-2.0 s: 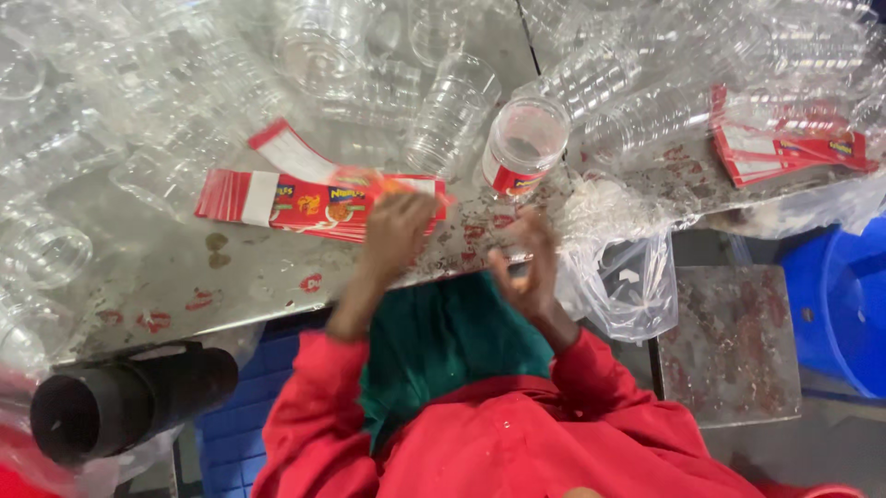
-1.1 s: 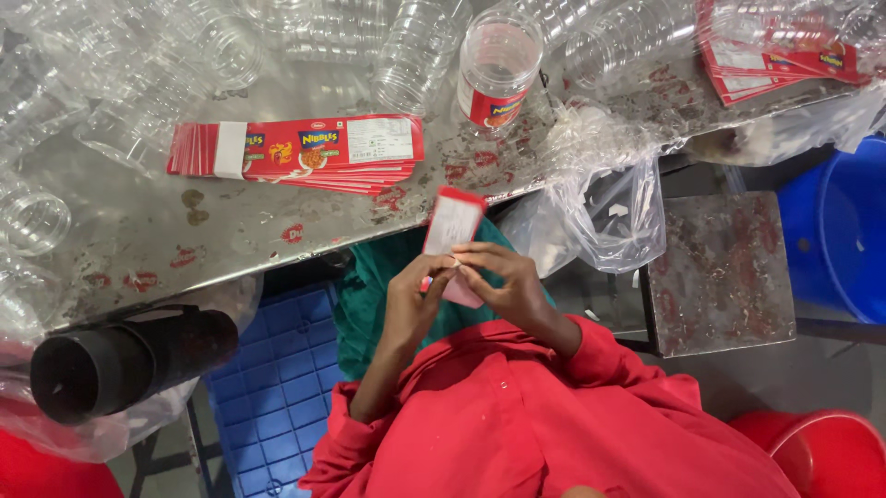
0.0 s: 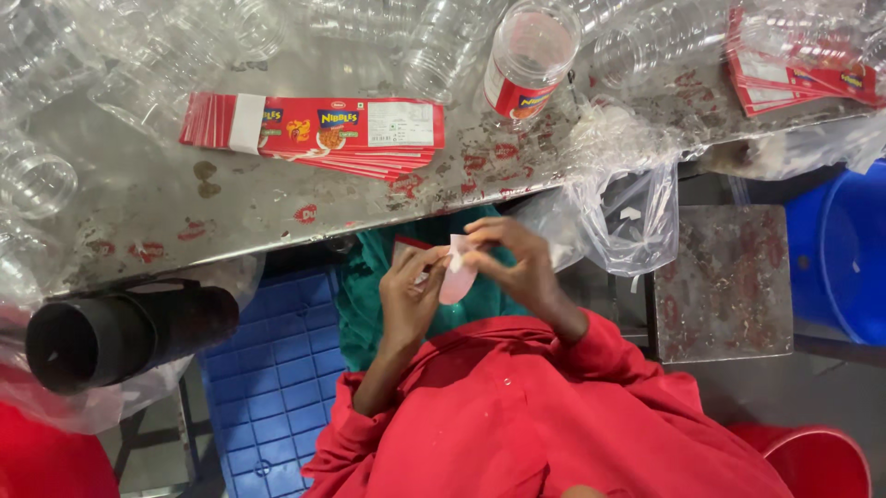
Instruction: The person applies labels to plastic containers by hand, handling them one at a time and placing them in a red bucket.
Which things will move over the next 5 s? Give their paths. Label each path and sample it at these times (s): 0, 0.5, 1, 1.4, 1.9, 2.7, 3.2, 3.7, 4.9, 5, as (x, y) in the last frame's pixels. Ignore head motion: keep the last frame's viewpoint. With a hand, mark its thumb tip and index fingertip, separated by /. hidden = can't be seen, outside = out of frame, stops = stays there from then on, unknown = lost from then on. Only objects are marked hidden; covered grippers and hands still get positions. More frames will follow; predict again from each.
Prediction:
red Nibbles label: (454, 270) (452, 263) (302, 264) (400, 223) (437, 237) (444, 259) (452, 266) (460, 255) (463, 266) (466, 287)
left hand: (446, 262)/(445, 249) (434, 262)/(434, 259) (269, 262)/(272, 255) (386, 249)/(391, 237) (458, 257)/(454, 246) (447, 258)/(440, 250) (452, 263)/(445, 253) (451, 264)/(451, 253) (446, 260)/(448, 245) (448, 265)/(461, 251)
right hand: (481, 248)/(486, 230) (527, 200)/(526, 198) (458, 272)/(455, 268) (441, 280)/(446, 243) (466, 266)/(467, 252) (476, 268)/(473, 256) (471, 257)/(470, 249) (466, 264)/(464, 249) (642, 182)/(643, 182) (646, 188)/(652, 184)

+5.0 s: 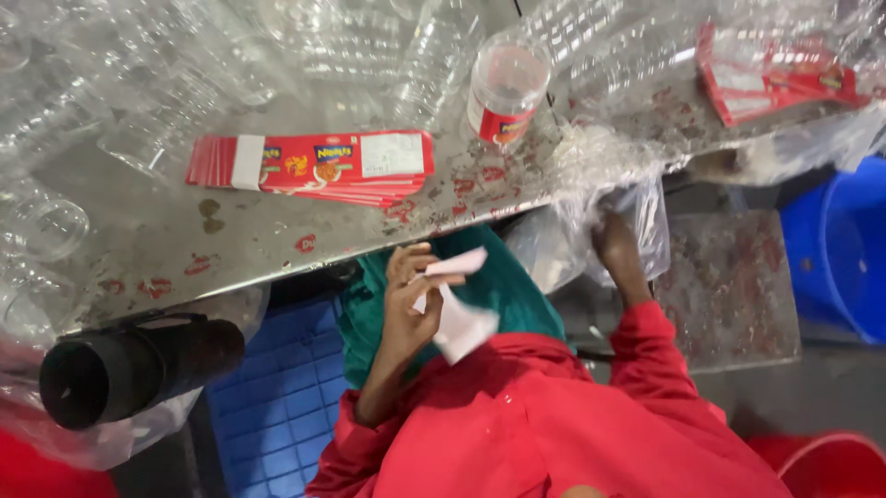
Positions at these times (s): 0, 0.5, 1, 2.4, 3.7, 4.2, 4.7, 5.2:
clear plastic jar: (436, 66) (436, 66) (438, 70) (469, 271) (454, 33) stops
red Nibbles label: (457, 307) (497, 279) (609, 269) (450, 279) (453, 53) stops
red Nibbles label: hidden hidden hidden hidden (321, 164) (321, 164) (504, 320) (443, 290)
left hand: (438, 287)/(449, 273) (464, 236)/(461, 230) (425, 119)/(412, 94) (434, 305)/(417, 281) (437, 144)/(428, 104) (401, 186)/(408, 160) (493, 306)/(506, 296) (447, 282)/(445, 283)
right hand: (625, 203)/(630, 199) (505, 279)/(492, 246) (622, 251)/(618, 247) (473, 296)/(489, 237) (520, 254)/(520, 240) (481, 266)/(478, 252) (410, 207)/(406, 190) (456, 281)/(452, 268)

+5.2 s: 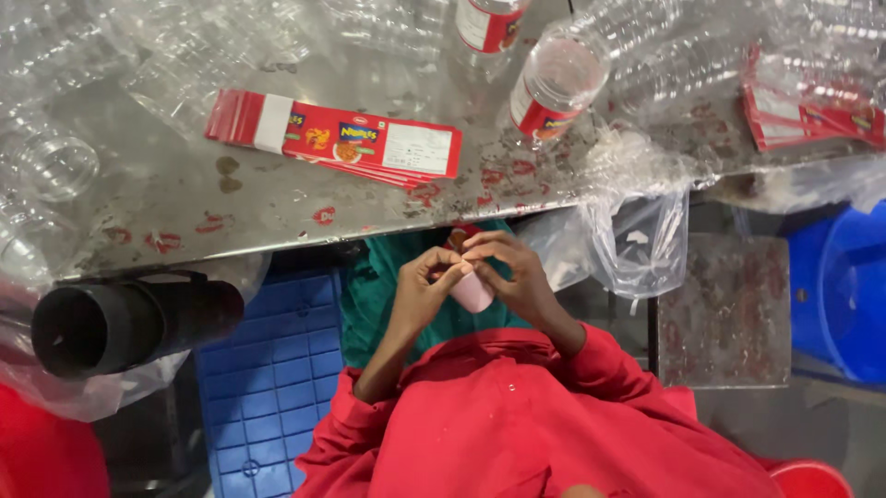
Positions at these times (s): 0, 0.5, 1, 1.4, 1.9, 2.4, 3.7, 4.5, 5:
clear plastic jar: outside outside outside outside outside outside outside (456, 304) (461, 304)
red Nibbles label: (469, 277) (476, 260) (380, 262) (477, 291) (489, 292) (399, 293) (605, 254) (496, 313) (465, 310)
left hand: (464, 269)/(462, 269) (451, 265)/(451, 256) (340, 241)/(325, 224) (494, 272)/(494, 263) (488, 268)/(494, 259) (462, 275)/(467, 268) outside (449, 317)/(433, 313) (439, 316)/(415, 300)
right hand: (475, 269)/(472, 254) (530, 219)/(529, 219) (476, 281)/(473, 270) (508, 272)/(508, 264) (497, 264)/(500, 259) (642, 229)/(645, 203) (599, 231)/(590, 231) (511, 303)/(509, 295) (488, 282)/(488, 264)

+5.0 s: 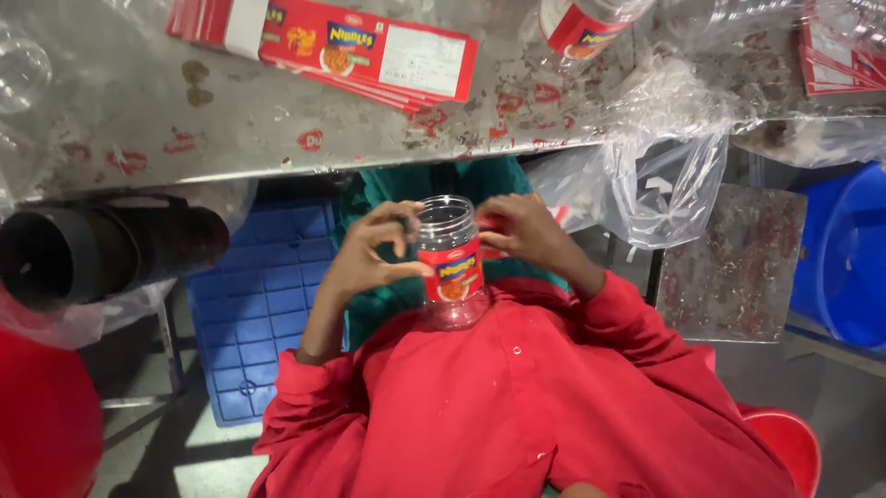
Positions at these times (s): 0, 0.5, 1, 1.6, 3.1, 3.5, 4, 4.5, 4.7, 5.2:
clear plastic jar with red label: (588, 25) (588, 25) (588, 25) (598, 6) hidden hidden hidden hidden hidden hidden
clear plastic jar: (450, 263) (450, 195) (458, 207) (499, 4) hidden hidden hidden hidden hidden hidden
red Nibbles label: (454, 271) (447, 191) (457, 203) (487, 19) hidden hidden hidden hidden hidden hidden
red Nibbles label: hidden hidden hidden hidden (341, 49) (341, 49) (366, 55) (507, 213) (491, 230) (480, 236)
left hand: (426, 272)/(400, 254) (416, 209)/(408, 222) (432, 188)/(417, 188) outside (453, 107)/(489, 31) (445, 82)/(452, 70) (430, 49)/(432, 47) (475, 192)/(477, 179) (482, 201)/(476, 202) (477, 202)/(473, 204)
right hand: (480, 237)/(481, 217) (452, 236)/(459, 219) (510, 163)/(543, 137) (571, 54)/(575, 9) (555, 190)/(556, 173) (480, 148)/(480, 126) (446, 130)/(453, 94) (510, 172)/(498, 156) (496, 193)/(493, 179) (491, 206)/(488, 191)

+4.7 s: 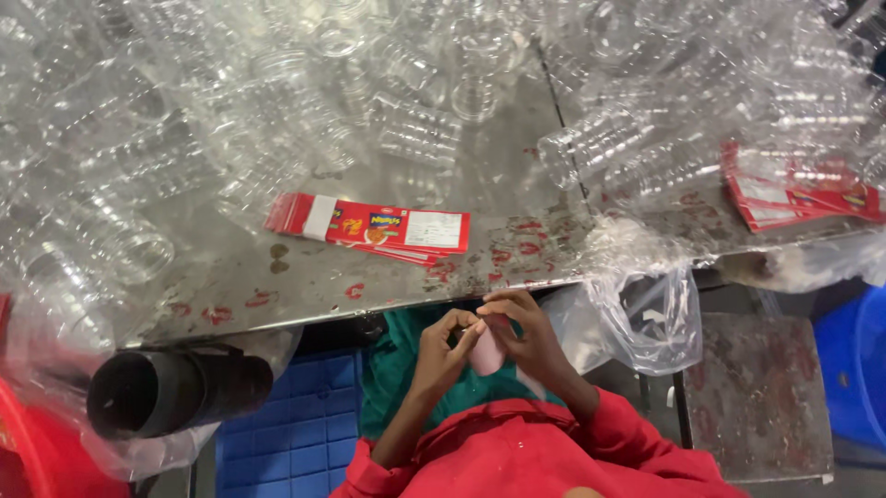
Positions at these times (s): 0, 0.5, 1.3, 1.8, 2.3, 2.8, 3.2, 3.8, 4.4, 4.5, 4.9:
clear plastic jar: hidden hidden hidden hidden (296, 278) (276, 276) (276, 276) (237, 321) (189, 256) (189, 256) (131, 299)
red Nibbles label: (489, 349) (481, 355) (463, 339) (462, 314) (405, 331) (456, 336) (455, 350) (353, 366) (392, 348) (417, 356) (546, 271)
left hand: (481, 326)/(477, 327) (477, 327)/(474, 329) (458, 322)/(457, 315) (441, 313)/(446, 311) (281, 265)/(240, 247) (453, 339)/(452, 321) (468, 337)/(463, 332) (305, 353)/(309, 349) (394, 341)/(418, 342) (392, 316)/(406, 315) (204, 306)/(167, 303)
right hand: (490, 318)/(486, 307) (487, 329)/(484, 317) (467, 326)/(465, 313) (521, 273)/(525, 261) (471, 348)/(472, 339) (480, 333)/(477, 320) (479, 335)/(480, 326) (651, 280)/(658, 269) (458, 351)/(447, 302) (450, 342)/(439, 310) (561, 260)/(563, 268)

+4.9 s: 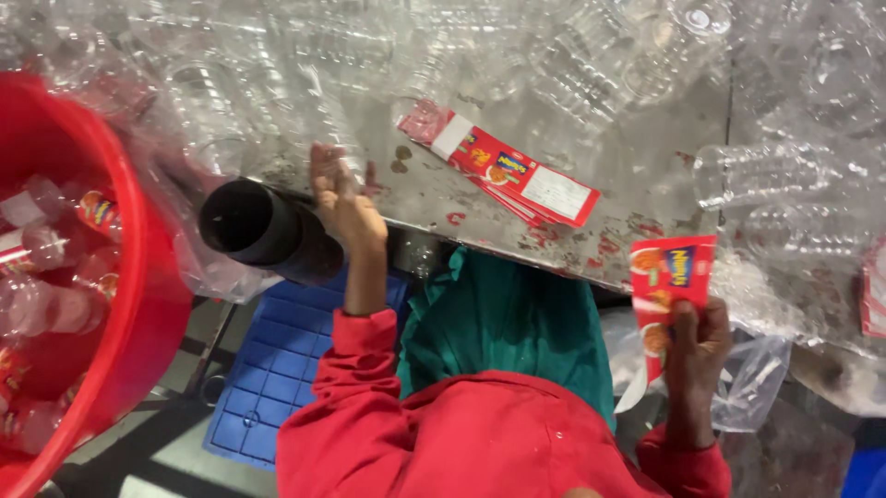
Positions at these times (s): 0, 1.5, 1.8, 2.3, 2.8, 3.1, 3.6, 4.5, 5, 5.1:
clear plastic jar: (321, 131) (586, 273) (588, 282) (593, 277) (720, 212) stops
red Nibbles label: (667, 304) (568, 273) (583, 281) (607, 295) (702, 228) stops
red Nibbles label: hidden (528, 167) (528, 167) (528, 167) (528, 167) (528, 167) (624, 364) (575, 303) (506, 283) (522, 310)
left hand: (350, 171)/(320, 152) (533, 286)/(531, 283) (542, 285)/(540, 284) (570, 282)/(567, 265) (575, 237)/(622, 194) (575, 212)/(582, 205) (596, 331)/(603, 325) (541, 295)/(543, 295) (513, 283)/(493, 246) (556, 313)/(564, 304)
right hand: (688, 302)/(683, 310) (577, 320)/(669, 292) (566, 320)/(574, 315) (571, 325)/(635, 273) (661, 264)/(750, 256) (603, 269)/(615, 252) (632, 283)/(613, 269) (667, 295)/(670, 292) (560, 328)/(560, 311) (571, 327)/(571, 312)

